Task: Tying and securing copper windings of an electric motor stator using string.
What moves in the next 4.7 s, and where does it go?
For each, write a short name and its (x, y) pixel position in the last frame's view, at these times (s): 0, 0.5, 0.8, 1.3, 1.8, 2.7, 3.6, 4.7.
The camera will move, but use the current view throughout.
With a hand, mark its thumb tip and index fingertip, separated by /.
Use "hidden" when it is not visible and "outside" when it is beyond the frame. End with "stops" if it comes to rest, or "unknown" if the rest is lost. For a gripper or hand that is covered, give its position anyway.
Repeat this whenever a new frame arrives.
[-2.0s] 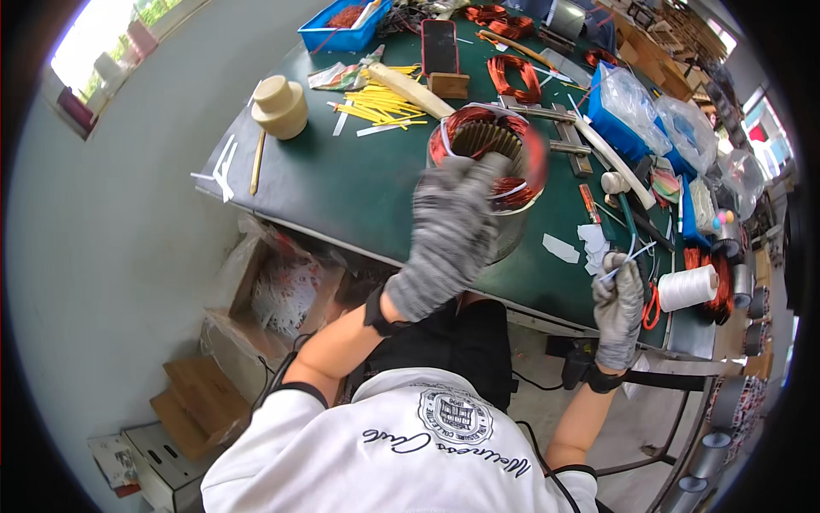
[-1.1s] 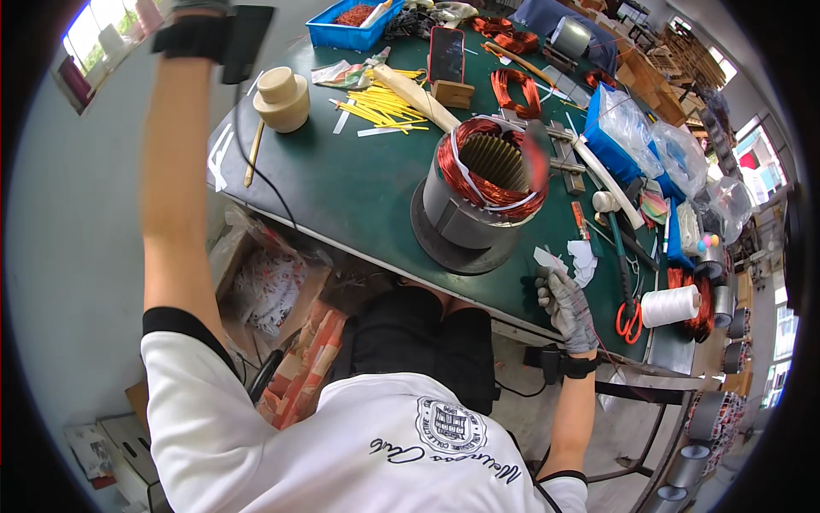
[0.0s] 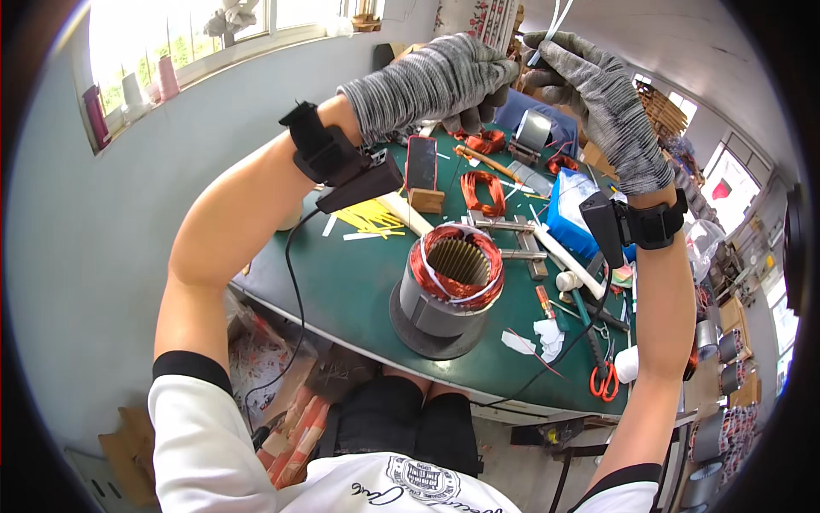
short white insulating sleeves: (552, 28) (550, 42) (573, 31) (566, 30) (551, 50) (474, 182) (510, 65) (502, 66)
left hand: (513, 70)/(497, 109) (462, 172)/(472, 169) (525, 106)/(528, 80) (527, 92)/(529, 86) (494, 156)/(499, 155) (425, 206)/(434, 211) (484, 103)/(490, 112) (482, 100)/(485, 118)
right hand: (553, 50)/(533, 46) (548, 64)/(531, 64) (567, 48)/(551, 51) (558, 46)/(539, 46) (542, 69)/(526, 67) (471, 194)/(463, 195) (502, 82)/(492, 78) (499, 83)/(488, 77)

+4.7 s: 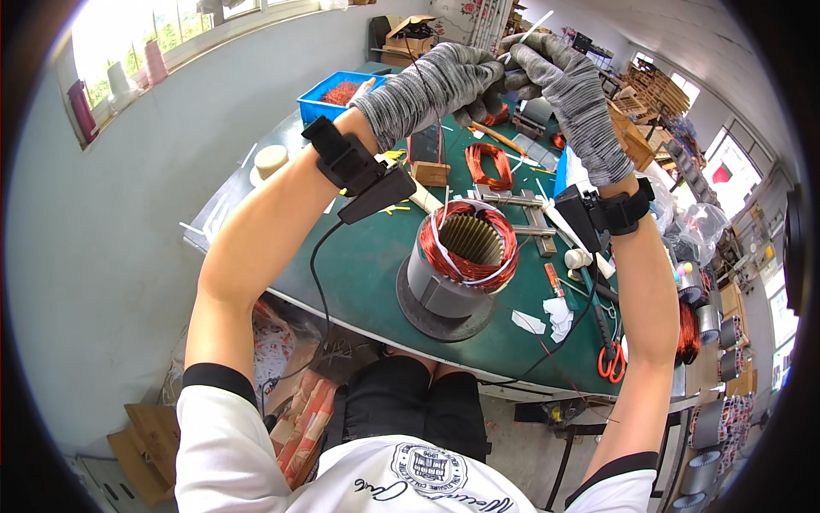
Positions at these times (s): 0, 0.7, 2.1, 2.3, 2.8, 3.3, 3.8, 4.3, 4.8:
short white insulating sleeves: (527, 35) (453, 174) (418, 206) stops
left hand: (499, 70)/(501, 89) (438, 188)/(447, 185) (354, 308)/(359, 287) (359, 312)/(366, 297) (444, 380)/(460, 367) (457, 275)/(468, 255) (462, 281)/(467, 261) (469, 285)/(466, 268) (470, 294)/(471, 274)
right hand: (518, 53)/(504, 46) (455, 164)/(453, 157) (618, 210)/(614, 203) (602, 208)/(603, 210) (595, 209)/(598, 207) (596, 209)/(596, 211) (591, 210)/(592, 213) (591, 211)/(591, 213) (592, 203)/(592, 205)

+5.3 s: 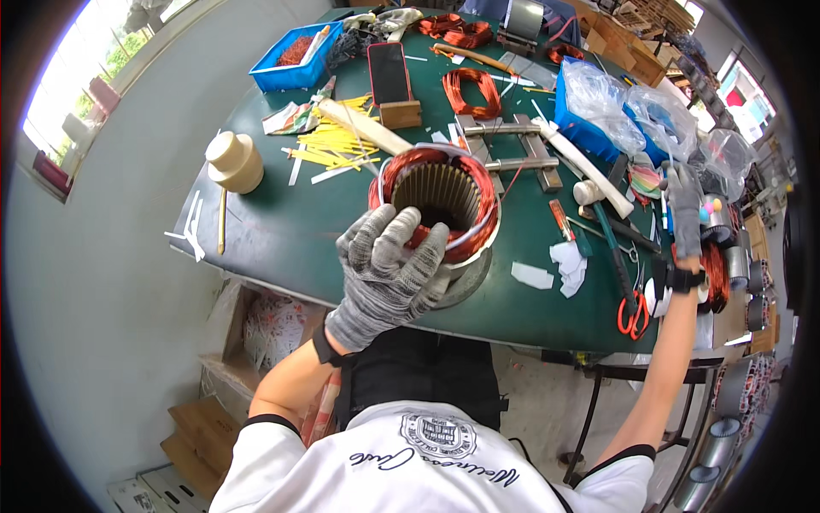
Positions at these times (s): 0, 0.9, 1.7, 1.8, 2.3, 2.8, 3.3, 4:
motor stator with copper windings: (436, 209) (439, 215) (441, 228) stops
long white insulating sleeves: hidden hidden (655, 151) (662, 164) (687, 109) hidden hidden hidden
left hand: (432, 260)/(441, 227) (461, 263)/(461, 221) (445, 236)/(482, 201) (420, 216)/(456, 184) (516, 154)/(530, 119) (652, 39)/(638, 46) (642, 24)/(630, 42) (653, 41)/(634, 40)
right hand: (669, 168)/(664, 166) (754, 174)/(747, 151) (639, 163)/(616, 153) (630, 181)/(610, 172) (656, 125)/(633, 104) unknown

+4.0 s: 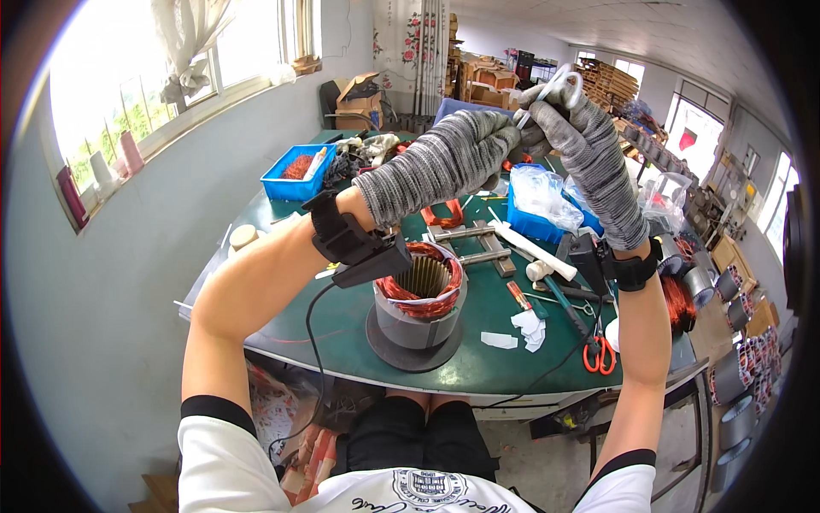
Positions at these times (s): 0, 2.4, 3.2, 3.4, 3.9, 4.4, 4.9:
long white insulating sleeves: (556, 81) (511, 232) (587, 158) (599, 139) (588, 139) (540, 158) (489, 255)
left hand: (520, 147)/(519, 148) (422, 229)/(438, 236) (516, 204)/(519, 218) (519, 207)/(523, 218) (522, 212)/(525, 223) (474, 257)/(486, 249) (327, 249)/(344, 248)
right hand: (540, 109)/(524, 103) (494, 248)/(488, 242) (562, 169)/(550, 168) (564, 157)/(550, 156) (560, 159)/(547, 161) (537, 193)/(531, 194) (470, 285)/(466, 280)

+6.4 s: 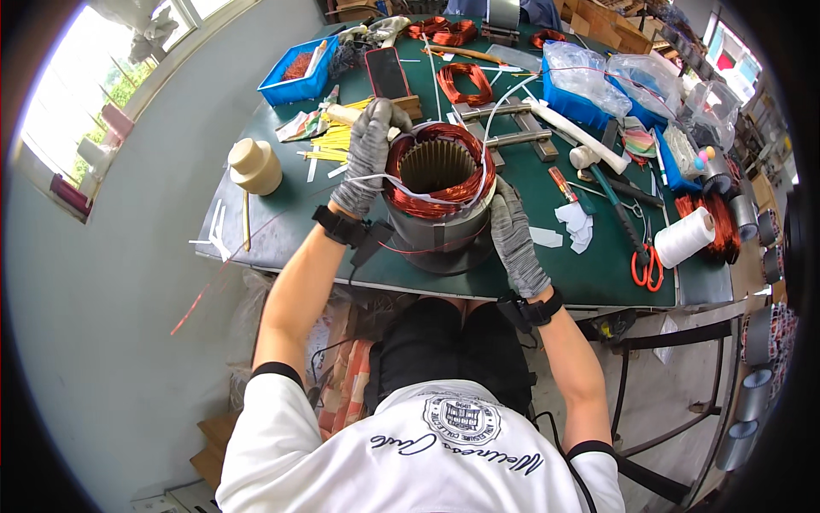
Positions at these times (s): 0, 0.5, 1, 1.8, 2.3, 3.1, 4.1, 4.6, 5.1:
long white insulating sleeves: (493, 113) (493, 113) (493, 113) (492, 97) (471, 81) (471, 81) (471, 81) (471, 81) hidden
spool of white string: (684, 237) (684, 237) (684, 237) (684, 237) (684, 237) (678, 232) hidden (686, 274) (693, 260)
left hand: (382, 105)/(397, 123) (218, 64)/(244, 34) (346, 203)/(336, 173) (349, 186)/(364, 179) (371, 241)/(356, 214) (521, 299)/(534, 294) (676, 374)/(706, 337) (527, 364)/(534, 368) (323, 292)/(335, 295)
right hand: (495, 199)/(490, 179) (493, 153)/(490, 130) (477, 237)/(470, 221) (527, 58)/(510, 77) (607, 273)/(617, 257) (669, 250)/(692, 246) unknown

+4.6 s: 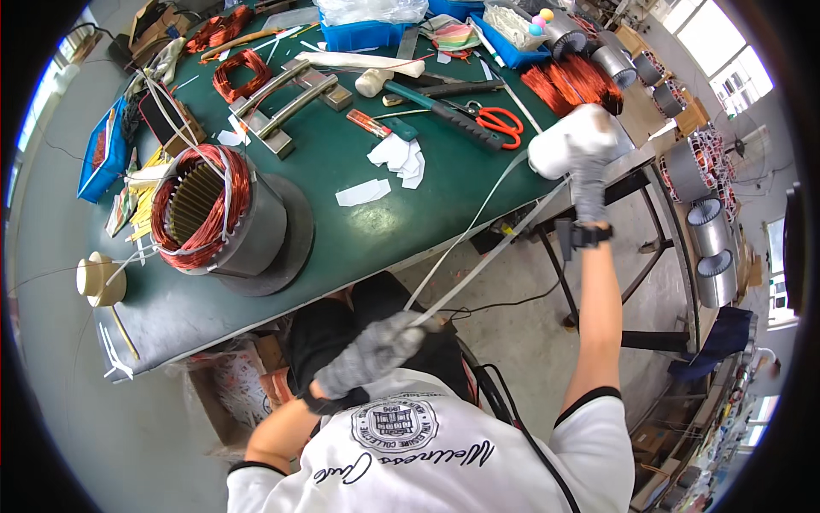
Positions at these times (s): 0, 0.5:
spool of white string: (568, 142) (571, 124)
left hand: (411, 334)/(422, 332) (206, 357)/(217, 353)
right hand: (573, 135)/(605, 121) (546, 149)/(536, 135)

